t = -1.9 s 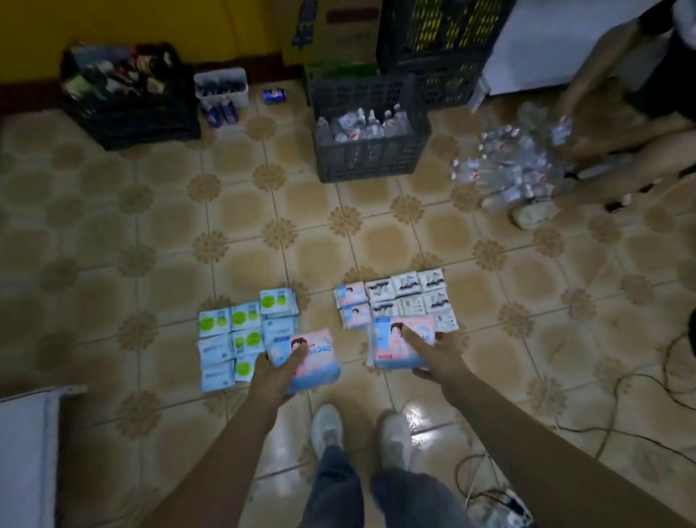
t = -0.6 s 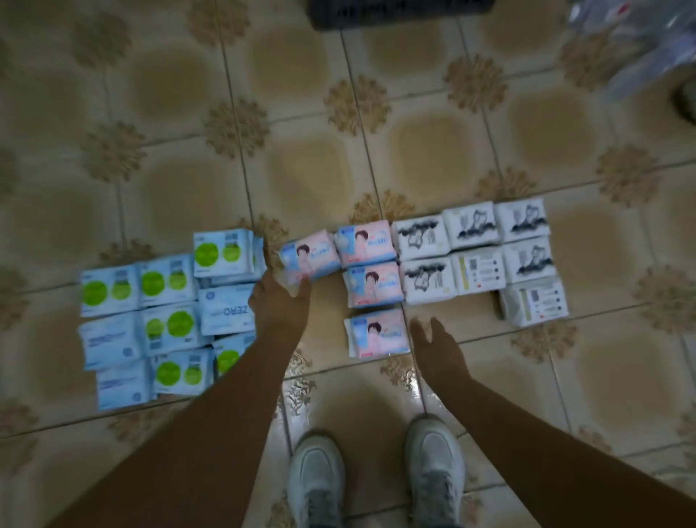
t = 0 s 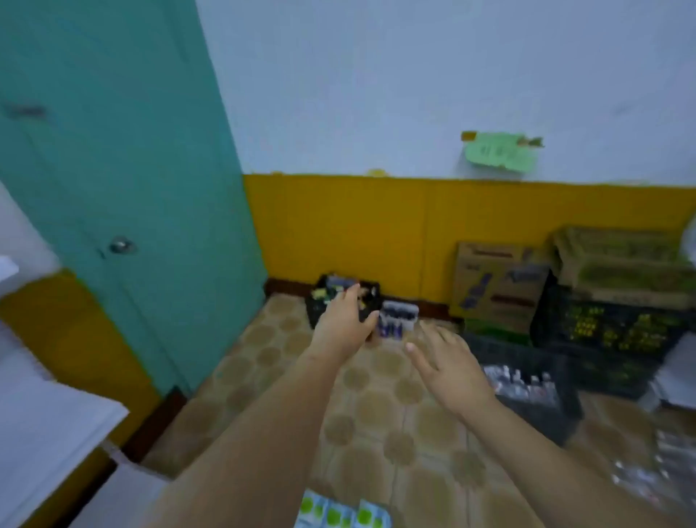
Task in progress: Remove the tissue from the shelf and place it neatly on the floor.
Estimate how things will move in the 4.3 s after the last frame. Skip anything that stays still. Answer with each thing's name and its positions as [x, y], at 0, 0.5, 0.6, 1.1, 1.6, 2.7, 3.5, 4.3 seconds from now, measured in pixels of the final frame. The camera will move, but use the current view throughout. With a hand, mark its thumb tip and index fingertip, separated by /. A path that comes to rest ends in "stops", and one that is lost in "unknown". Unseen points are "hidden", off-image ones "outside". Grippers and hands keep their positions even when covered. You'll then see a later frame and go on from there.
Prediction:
light blue ZERO tissue pack: hidden outside outside outside outside outside [62, 517] outside
left hand: [376, 306]/[355, 277] outside outside unknown
right hand: [406, 341]/[420, 318] outside outside outside outside outside outside/[169, 518] outside

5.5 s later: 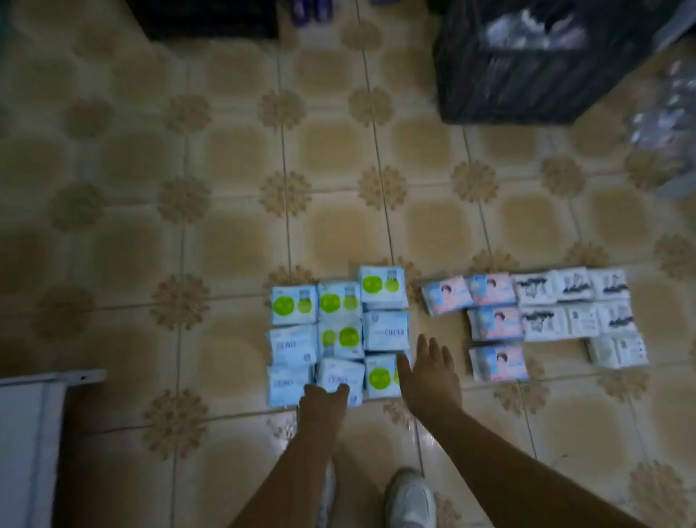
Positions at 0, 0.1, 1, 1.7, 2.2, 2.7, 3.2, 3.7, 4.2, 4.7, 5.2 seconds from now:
left hand: [342, 383]/[322, 392] [338, 354]/[292, 340] unknown
right hand: [400, 349]/[425, 332] [403, 299]/[431, 276] unknown

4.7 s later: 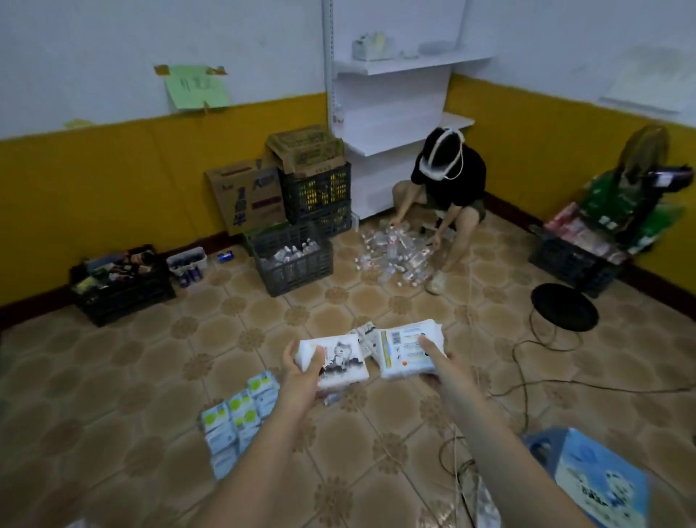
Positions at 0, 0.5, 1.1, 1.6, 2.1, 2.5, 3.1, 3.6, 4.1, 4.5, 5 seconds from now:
white tissue pack with cat print: [334, 361] [353, 327] [354, 346] [354, 379] stops
white tissue pack with cat print: [410, 348] [389, 312] [380, 335] [371, 368] stops
left hand: [322, 344]/[296, 338] [343, 314]/[329, 319] [351, 343]/[345, 351] [354, 381]/[355, 388] [359, 385]/[357, 388] [347, 332]/[342, 330] [237, 173]/[213, 169] outside unknown
right hand: [417, 339]/[418, 341] [392, 300]/[396, 309] [380, 331]/[388, 333] [372, 366]/[375, 372] [377, 374]/[375, 372] [354, 312]/[356, 307] [197, 100]/[190, 85] outside outside unknown

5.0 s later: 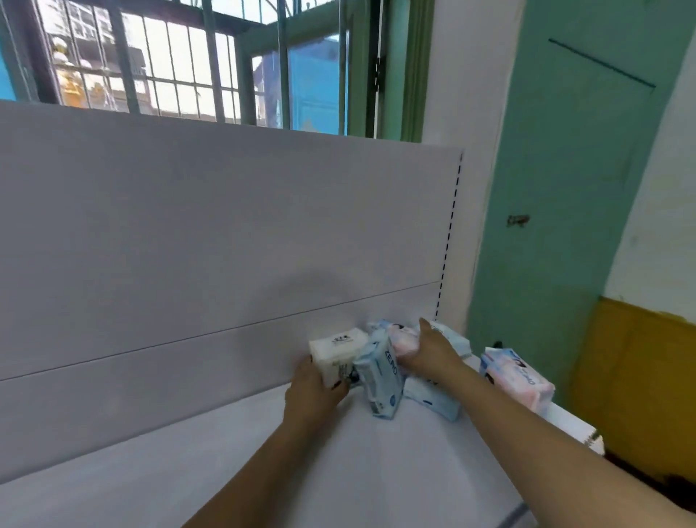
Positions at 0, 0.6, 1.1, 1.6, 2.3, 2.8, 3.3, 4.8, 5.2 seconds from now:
white tissue pack with cat print: [338, 355] [323, 299] [423, 295] outside hidden hidden hidden hidden hidden
pink tissue pack: [400, 340] [388, 302] [518, 316] outside hidden hidden hidden outside outside
left hand: [354, 381]/[337, 358] [331, 313]/[305, 301] [415, 299]/[408, 292] outside unknown
right hand: [390, 359]/[422, 320] [385, 310]/[403, 295] [541, 310]/[537, 309] outside unknown

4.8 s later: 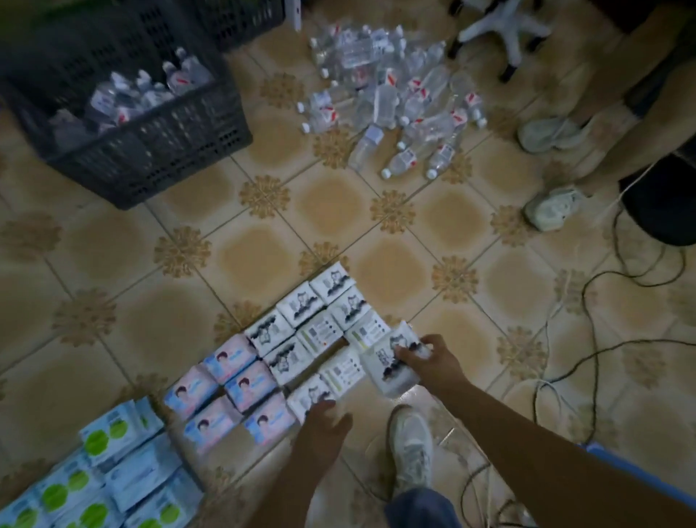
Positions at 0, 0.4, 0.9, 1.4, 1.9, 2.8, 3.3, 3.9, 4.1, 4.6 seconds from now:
white tissue pack with cat print: [396, 358] [403, 299] [399, 302] [388, 356] [401, 351] hidden hidden hidden hidden hidden
left hand: [364, 413]/[337, 410] [370, 341]/[345, 313] [367, 319]/[344, 294] [373, 324]/[349, 297] [349, 293]/[304, 248] unknown
right hand: [394, 347]/[416, 341] [406, 293]/[415, 292] [413, 297]/[409, 294] [401, 349]/[397, 347] [406, 256]/[424, 242] unknown

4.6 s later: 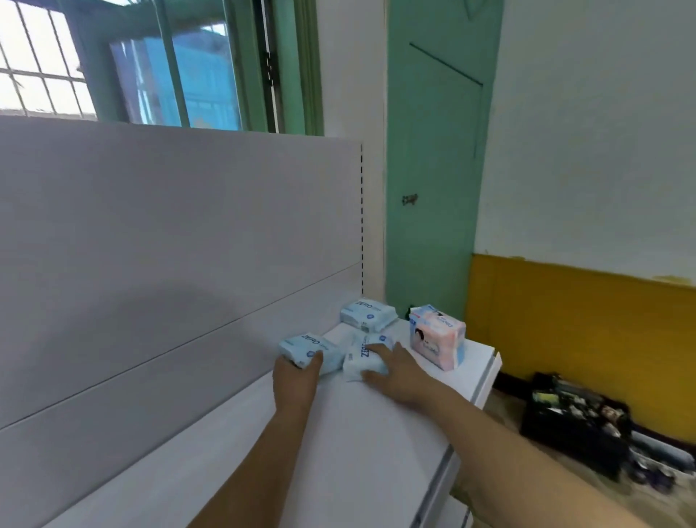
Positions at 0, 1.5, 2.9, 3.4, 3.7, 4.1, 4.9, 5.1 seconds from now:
light blue ZERO tissue pack: [311, 353] outside outside outside outside outside hidden hidden
light blue ZERO tissue pack: [368, 356] outside outside outside outside outside hidden hidden
left hand: [321, 355]/[305, 355] outside outside outside outside outside [575, 342]/[550, 317] [467, 322]/[466, 308]
right hand: [361, 371]/[367, 347] outside outside outside outside outside [572, 253]/[565, 240] [484, 266]/[485, 252]

